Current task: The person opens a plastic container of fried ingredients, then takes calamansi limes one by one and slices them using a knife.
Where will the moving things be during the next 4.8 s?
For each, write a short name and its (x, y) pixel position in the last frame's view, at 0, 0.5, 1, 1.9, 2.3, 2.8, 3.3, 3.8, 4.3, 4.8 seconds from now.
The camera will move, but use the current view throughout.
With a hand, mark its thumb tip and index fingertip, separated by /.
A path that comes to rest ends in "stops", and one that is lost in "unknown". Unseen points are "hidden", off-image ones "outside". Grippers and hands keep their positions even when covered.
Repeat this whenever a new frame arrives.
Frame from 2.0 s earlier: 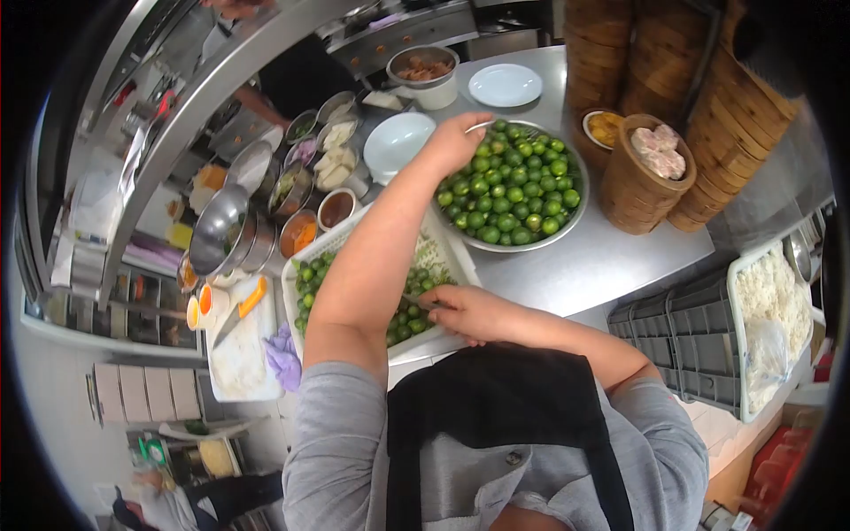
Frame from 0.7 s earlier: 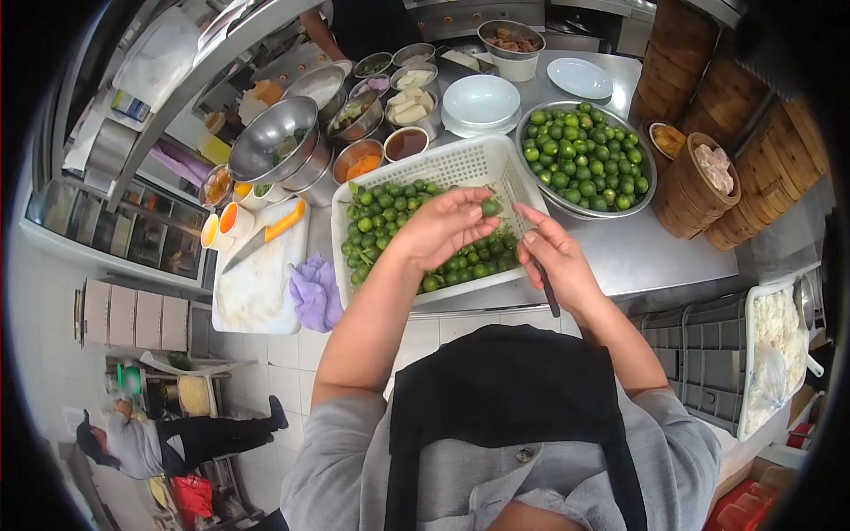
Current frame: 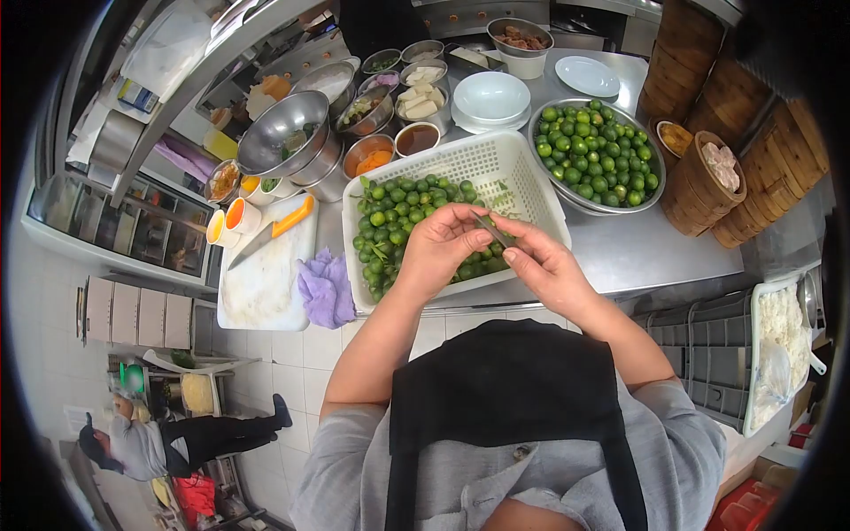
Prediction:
small knife with dark handle: (510, 246) (534, 254) (555, 245) (532, 243) (535, 257) (562, 245) (568, 257) (531, 249) (541, 253) (551, 265)
green calamansi lime: hidden hidden hidden hidden hidden hidden (519, 212) (504, 214) (507, 221) (515, 152)
left hand: (486, 231)/(486, 209) (489, 209)/(484, 196) (491, 236)/(492, 221) (504, 221)/(511, 204) (508, 216)/(508, 210) (502, 225)/(499, 216) (516, 220)/(518, 212) (500, 214)/(510, 200) (506, 219)/(509, 210) (529, 158)/(523, 139)
right hand: (509, 252)/(497, 211) (524, 240)/(508, 213) (542, 235)/(532, 206) (532, 248)/(518, 213) (531, 241)/(515, 213) (556, 229)/(543, 206) (562, 238)/(546, 212) (530, 252)/(517, 213) (535, 244)/(518, 216) (538, 242)/(529, 219)

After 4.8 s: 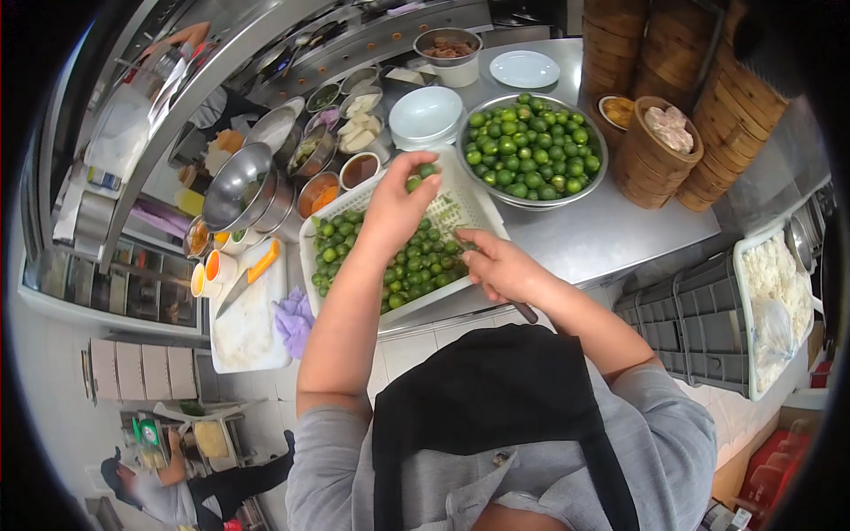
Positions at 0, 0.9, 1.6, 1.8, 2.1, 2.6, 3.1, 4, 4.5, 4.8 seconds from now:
small knife with dark handle: (489, 272) (500, 255) (473, 251) (461, 254) (463, 258) (497, 266) (496, 258) (469, 270) (492, 238) (494, 246)
green calamansi lime: hidden hidden hidden hidden hidden hidden (451, 230) (428, 245) (425, 233) (404, 229)
left hand: (441, 174)/(434, 156) (445, 225)/(444, 216) (440, 222)/(445, 215) (432, 226)/(436, 217) (427, 230)/(430, 220) (430, 236)/(429, 232) (455, 240)/(456, 225) (436, 249)/(435, 231) (445, 236)/(440, 234) (467, 259)/(466, 251)
right hand: (469, 253)/(462, 231) (485, 225)/(472, 221) (468, 250)/(457, 224) (458, 257)/(447, 224) (458, 254)/(445, 224) (475, 240)/(467, 228) (483, 244)/(472, 224) (457, 261)/(439, 236) (479, 229)/(468, 206) (482, 237)/(473, 223)

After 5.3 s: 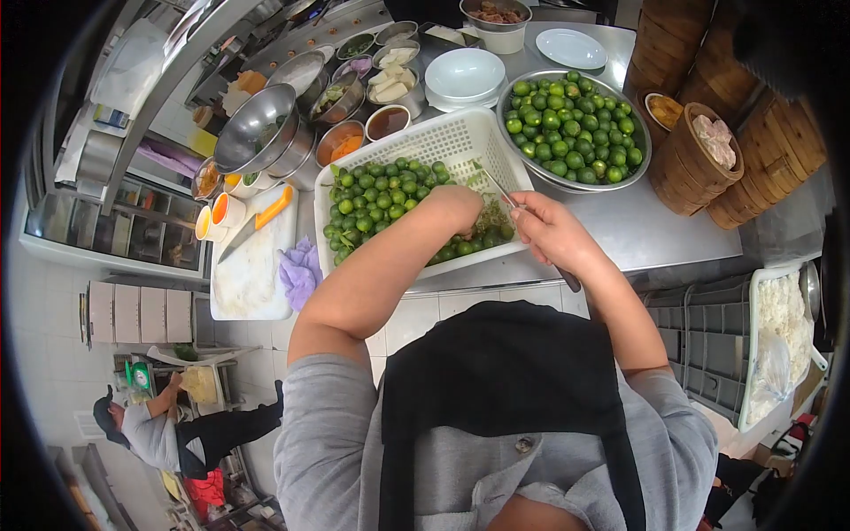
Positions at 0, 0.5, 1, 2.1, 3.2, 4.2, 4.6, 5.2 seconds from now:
small knife with dark handle: (526, 220) (516, 226) (517, 217) hidden (533, 222) (624, 212) (636, 207) (643, 179)
green calamansi lime: (394, 177) (352, 165) hidden hidden hidden hidden hidden hidden
yellowish-green calamansi lime: hidden hidden hidden (607, 152) (613, 152) (596, 183) (612, 181) hidden
green calamansi lime: hidden hidden hidden hidden (592, 152) (562, 183) (582, 179) hidden
left hand: (462, 231)/(464, 218) (385, 175)/(385, 150) (260, 110)/(249, 100) (605, 161)/(597, 136) (619, 158)/(604, 137) (583, 195)/(593, 156) (598, 189)/(611, 154) (595, 110)/(596, 90)
right hand: (516, 210)/(505, 201) (510, 213)/(496, 205) (508, 215)/(504, 205) (510, 229)/(505, 215) (526, 217)/(520, 207) (612, 190)/(594, 168) (625, 186)/(615, 163) (636, 152)/(627, 139)

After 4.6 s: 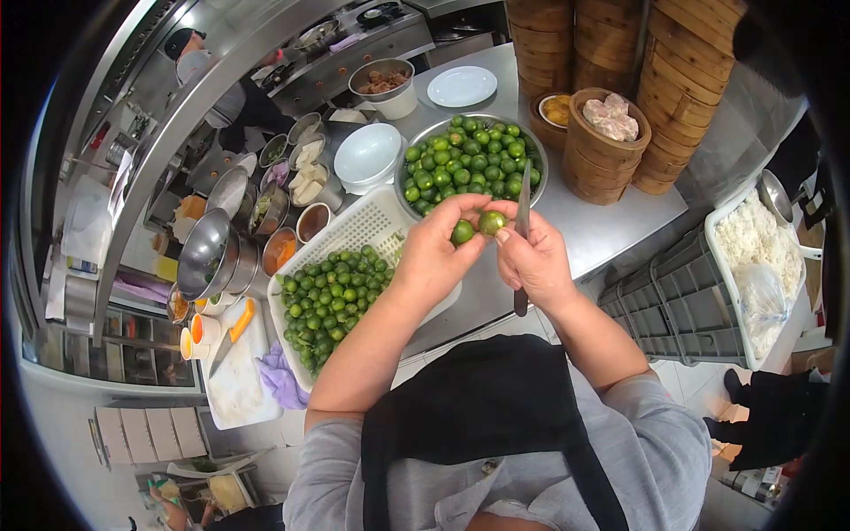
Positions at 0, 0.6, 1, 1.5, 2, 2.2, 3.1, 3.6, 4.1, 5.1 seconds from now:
small knife with dark handle: (522, 236) (538, 198) (533, 217) (444, 308) (414, 306) (392, 312) (397, 316) (403, 310) (429, 292) (383, 317)
left hand: (481, 235)/(482, 197) (466, 156)/(464, 135) (376, 271)/(376, 265) (424, 292)/(423, 284) (351, 291)/(361, 266) (356, 292)/(364, 272) (356, 291)/(362, 273) (355, 292)/(360, 272) (365, 283)/(364, 274) (360, 303)/(360, 285)
right hand: (502, 223)/(490, 203) (520, 176)/(512, 166) (520, 194)/(512, 187) (420, 279)/(412, 282) (400, 298)/(390, 283) (383, 310)/(371, 282) (384, 309)/(368, 284) (388, 298)/(372, 276) (407, 284)/(399, 262) (378, 320)/(363, 289)

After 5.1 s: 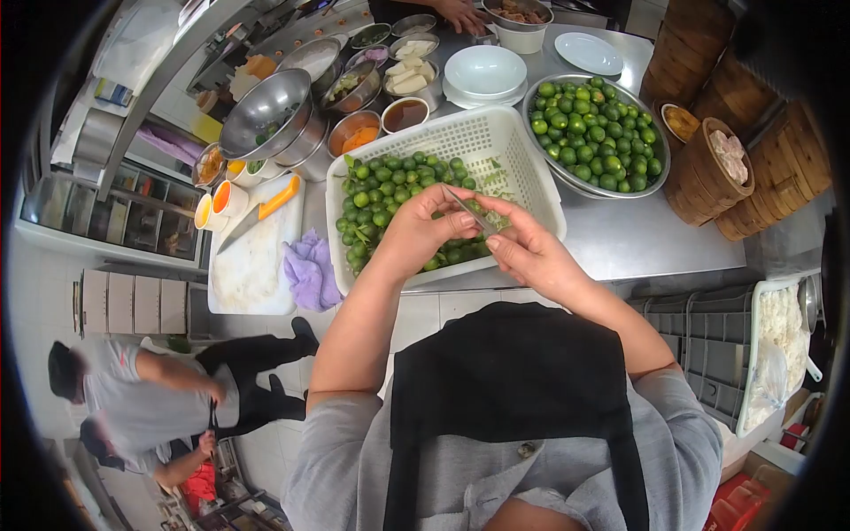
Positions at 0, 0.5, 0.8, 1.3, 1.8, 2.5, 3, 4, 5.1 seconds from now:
small knife with dark handle: (497, 238) (526, 242) (539, 226) (531, 240) (503, 240) (531, 230) (509, 228) (524, 222) (545, 215)
green calamansi lime: hidden hidden hidden (458, 214) (477, 217) (465, 203) (475, 199) (499, 197) (526, 184)
left hand: (470, 213)/(472, 195) (470, 208)/(472, 192) (446, 217)/(443, 212) (452, 225)/(457, 202) (478, 219)/(494, 197) (460, 201)/(467, 186) (469, 199)/(480, 184) (498, 202)/(498, 178) (522, 186)/(515, 174)
right hand: (493, 239)/(481, 199) (517, 219)/(503, 194) (531, 222)/(521, 186) (525, 236)/(510, 206) (502, 246)/(488, 200) (520, 220)/(507, 195) (511, 231)/(503, 185) (527, 227)/(512, 190) (549, 217)/(538, 177)

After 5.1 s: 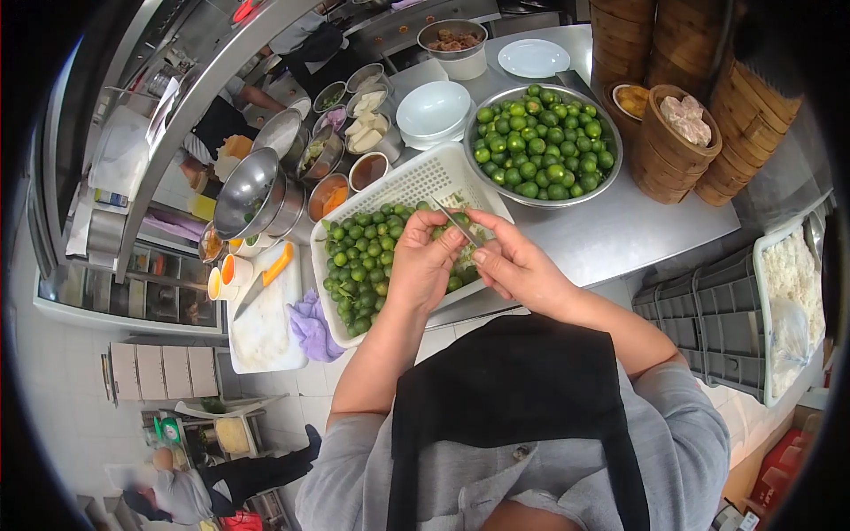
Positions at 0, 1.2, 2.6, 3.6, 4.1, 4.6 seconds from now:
small knife with dark handle: (479, 247) hidden (467, 274) (451, 270) (479, 270) (471, 280)
left hand: (454, 225)/(446, 216) (591, 149)/(599, 136) (420, 254)/(433, 236) (422, 257)/(429, 232) (391, 258)/(387, 251) (420, 298)/(428, 282)
right hand: (480, 250)/(468, 213) (472, 268)/(458, 245) (454, 266)/(445, 236) (449, 277)/(436, 242) (465, 256)/(459, 225) (460, 273)/(454, 256)

